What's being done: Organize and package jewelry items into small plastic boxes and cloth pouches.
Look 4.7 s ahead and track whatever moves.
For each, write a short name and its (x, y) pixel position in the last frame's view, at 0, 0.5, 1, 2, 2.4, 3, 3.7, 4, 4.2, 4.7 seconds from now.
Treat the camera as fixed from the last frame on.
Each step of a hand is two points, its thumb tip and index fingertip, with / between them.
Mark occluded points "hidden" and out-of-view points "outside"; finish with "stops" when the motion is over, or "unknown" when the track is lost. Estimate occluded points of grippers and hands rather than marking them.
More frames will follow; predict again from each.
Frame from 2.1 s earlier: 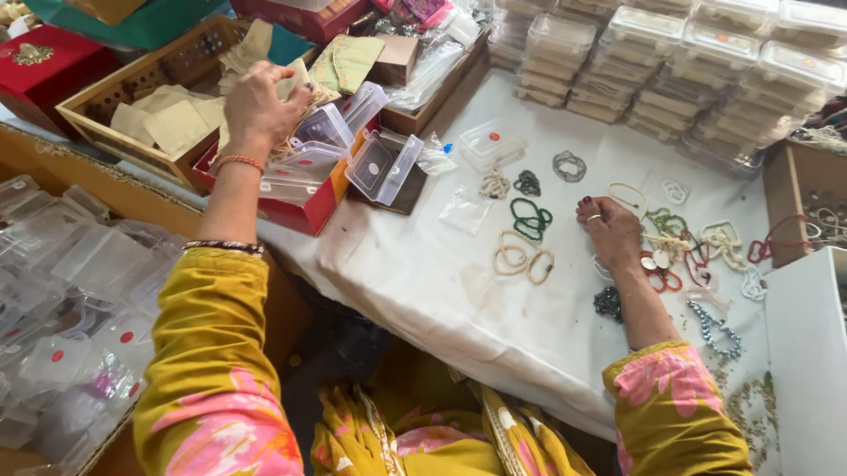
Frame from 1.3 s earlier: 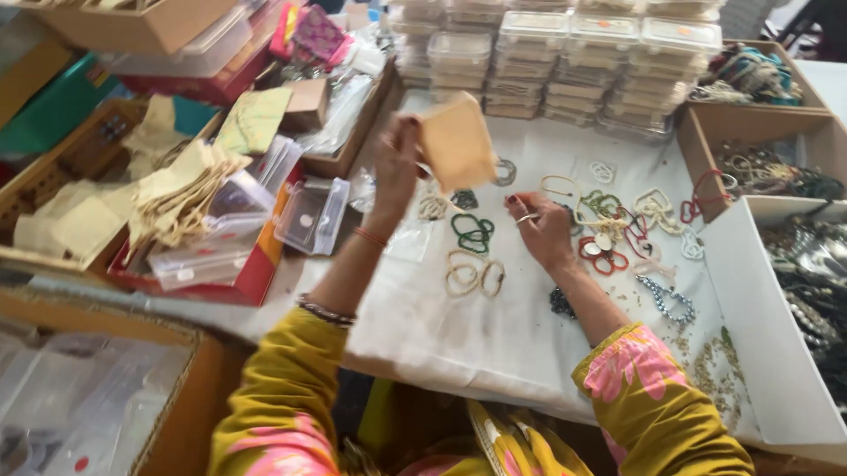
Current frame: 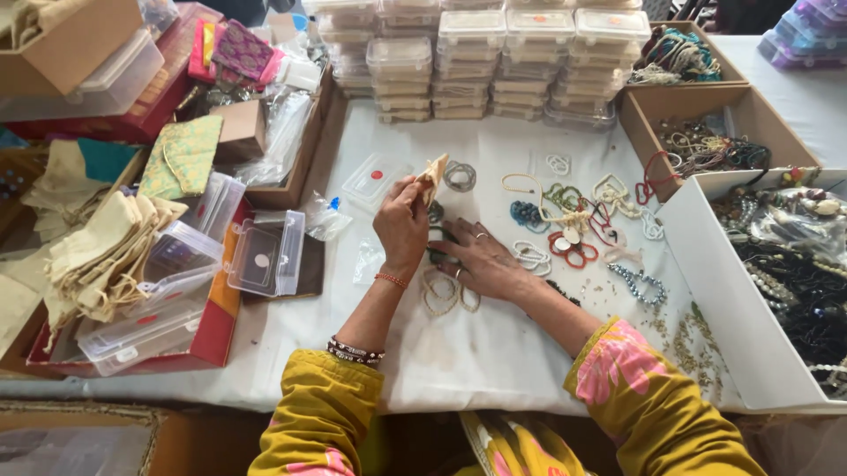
cream drawstring cloth pouch: (431, 181) (456, 206) (461, 199) (451, 197) (463, 201) (468, 195) (459, 197) (464, 196) (470, 197) (491, 208)
green bead necklace: (435, 222) (479, 216) (459, 225) (448, 207) (461, 218) (457, 216) (452, 214) (462, 216) hidden hidden
left hand: (420, 191)/(421, 181) (441, 215)/(448, 203) (461, 225)/(457, 198) (446, 211)/(440, 188) (465, 223)/(462, 198) (465, 226)/(467, 199) (452, 216)/(448, 192) (460, 222)/(462, 196) (461, 223)/(464, 197) (490, 242)/(503, 217)
right hand: (442, 267)/(432, 243) (484, 214)/(479, 200) (480, 232)/(457, 212) (463, 226)/(470, 204) (474, 219)/(470, 207) (474, 216)/(484, 204) (478, 227)/(473, 204) (474, 216)/(474, 205) (471, 220)/(469, 212) (496, 209)/(507, 190)

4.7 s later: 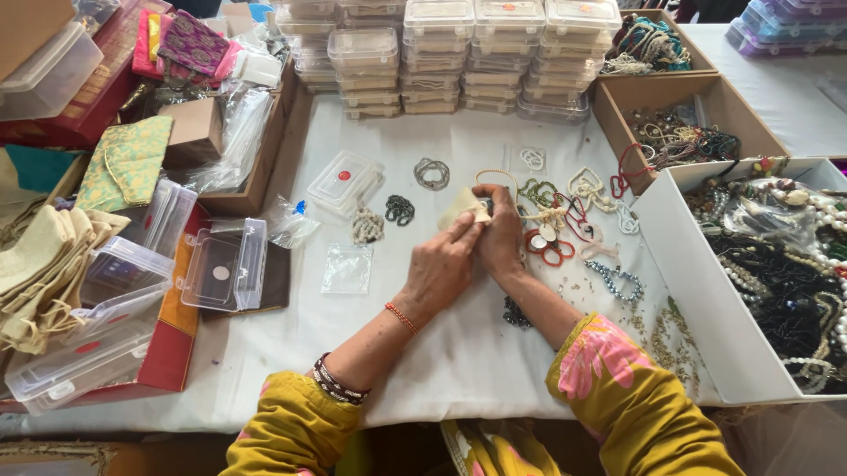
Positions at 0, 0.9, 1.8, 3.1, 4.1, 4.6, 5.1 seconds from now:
cream drawstring cloth pouch: (464, 209) (450, 210) (450, 224) (473, 194) (488, 182) (434, 221) (434, 221)
clear plastic box with red sticker: (345, 182) (345, 182) (345, 182) (422, 212) (442, 219) (437, 199) (441, 197)
left hand: (464, 244)/(476, 218) (436, 206)/(437, 199) (422, 217)/(438, 211) (406, 195)/(396, 178) (413, 221)/(430, 195) (414, 201)/(413, 175) (418, 209)/(404, 176)
right hand: (470, 209)/(481, 191) (465, 198)/(467, 186) (469, 224)/(455, 204) (487, 196)/(482, 173) (505, 185)/(499, 170) (449, 216)/(451, 199) (466, 197)/(493, 162)

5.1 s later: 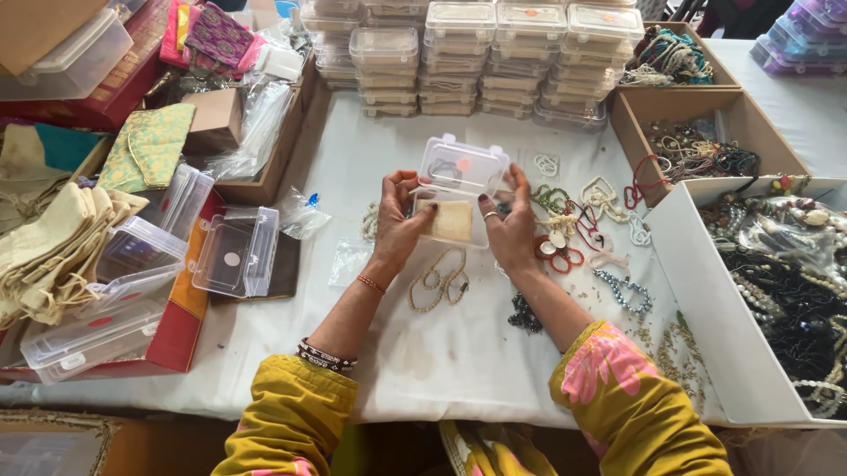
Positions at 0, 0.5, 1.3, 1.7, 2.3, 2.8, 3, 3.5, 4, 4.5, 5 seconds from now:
cream drawstring cloth pouch: (449, 219) (424, 216) (453, 219) (452, 221) (437, 206) hidden hidden hidden hidden hidden hidden
clear plastic box with red sticker: (457, 196) (425, 211) (456, 211) (453, 214) (439, 203) (363, 113) (356, 63) (378, 30) (385, 15) stops
left hand: (433, 207)/(421, 173) (389, 197)/(408, 181) (445, 202)/(448, 187) (439, 200)/(445, 195) (407, 185)/(417, 178) (339, 119)/(316, 113) (328, 64)/(312, 60) (383, 33)/(325, 31) (363, 33)/(327, 40) (410, 70)/(377, 58) (433, 217)/(424, 195)
right hand: (482, 197)/(511, 163) (433, 241)/(452, 192) (486, 194)/(476, 189) (485, 194)/(475, 191) (455, 215)/(467, 182) (434, 245)/(436, 205) (436, 247)/(439, 208) (436, 245)/(440, 208) (436, 242)/(437, 207) (439, 230)/(440, 202) (439, 231)/(436, 219)

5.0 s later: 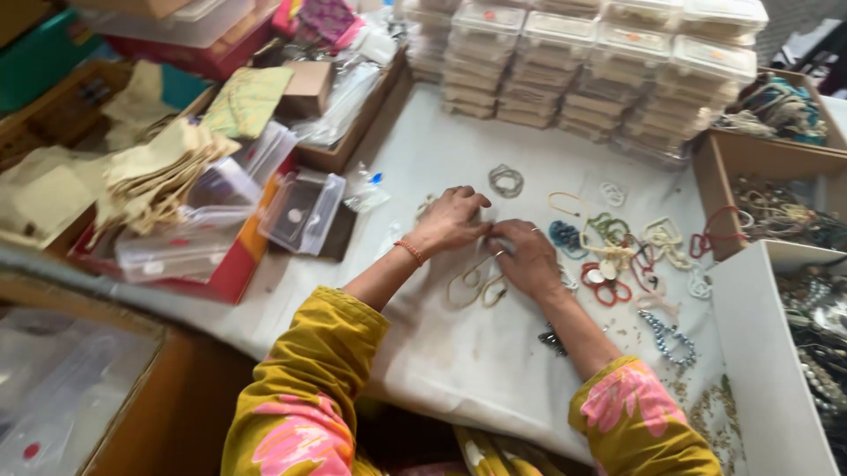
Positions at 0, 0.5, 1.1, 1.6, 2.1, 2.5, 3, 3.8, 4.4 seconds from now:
cream drawstring cloth pouch: hidden (156, 157) (187, 142) (352, 116) (506, 187) (492, 196) (500, 189) (462, 167) (480, 177)
dark grey-green bead strand: (467, 210) (467, 210) (467, 210) (467, 210) (467, 210) (467, 210) (467, 210) (467, 210) (480, 223)
left hand: (488, 229)/(485, 206) (340, 202)/(337, 173) (177, 142)/(170, 148) (308, 108)/(317, 103) (470, 184)/(485, 188) (503, 218)/(495, 204) (488, 207)/(486, 184) (455, 185)/(458, 183) (466, 192)/(471, 175)
right hand: (491, 244)/(491, 232) (495, 239)/(496, 232) (494, 242)/(494, 233) (494, 236)/(497, 228) (528, 218)/(522, 207) (509, 225)/(507, 214) (497, 241)/(498, 206) (489, 257)/(493, 230) (474, 243)/(467, 230)

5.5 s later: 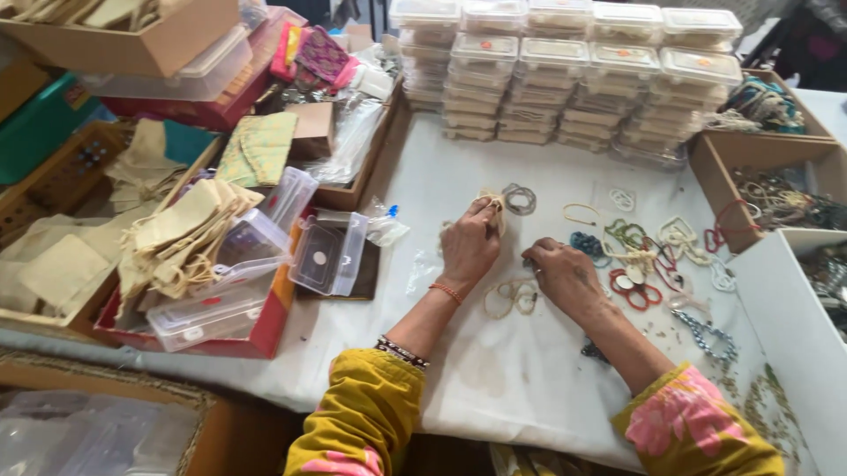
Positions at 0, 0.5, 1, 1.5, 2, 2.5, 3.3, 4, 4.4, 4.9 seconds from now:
cream drawstring cloth pouch: (491, 212) (511, 233) (512, 226) (537, 231) (538, 230) (547, 229) (520, 237) (527, 227) (522, 232) (514, 237)
left hand: (492, 222)/(496, 208) (528, 260)/(530, 248) (525, 254)/(529, 239) (538, 270)/(552, 246) (521, 239)/(539, 223) (538, 239)/(534, 217) (492, 224)/(507, 220) (514, 222)/(514, 216) (518, 230)/(519, 219) (487, 230)/(487, 216)
right hand: (537, 265)/(524, 255) (531, 248)/(529, 232) (532, 246)/(532, 237) (544, 248)/(557, 220) (549, 251)/(552, 210) (566, 225)/(567, 224) (550, 255)/(537, 224) (541, 230)/(536, 220) (527, 237)/(526, 223) (522, 237)/(525, 230)

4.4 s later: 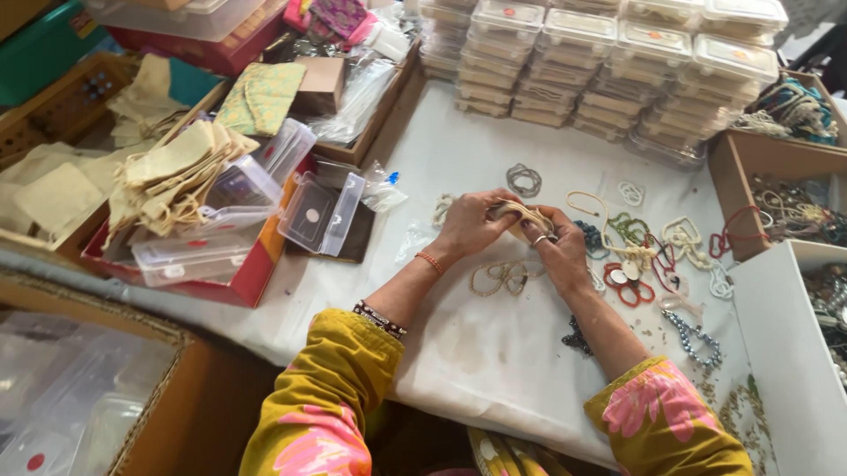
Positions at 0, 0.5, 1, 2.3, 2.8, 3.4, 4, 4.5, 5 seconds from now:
cream drawstring cloth pouch: (521, 217) (513, 222) (507, 226) (583, 201) (528, 217) (523, 232) (511, 222) (524, 213) (523, 216)
clear hinged plastic box with round sticker: (322, 212) (322, 212) (322, 212) (509, 199) (521, 206) (529, 204) (510, 214) (523, 208) (522, 208)
left hand: (517, 214)/(520, 203) (484, 211)/(486, 196) (239, 251)/(210, 212) (490, 230)/(496, 217) (503, 217)/(511, 221) (503, 235)/(498, 190) (492, 217)/(496, 183) (494, 198)/(504, 183) (507, 196)/(511, 178)
right hand: (526, 223)/(527, 208) (521, 222)/(525, 216) (517, 228)/(523, 220) (591, 207)/(589, 203) (542, 224)/(542, 220) (527, 233)/(547, 208) (554, 222)/(547, 193) (558, 210)/(551, 196) (549, 211)/(546, 200)

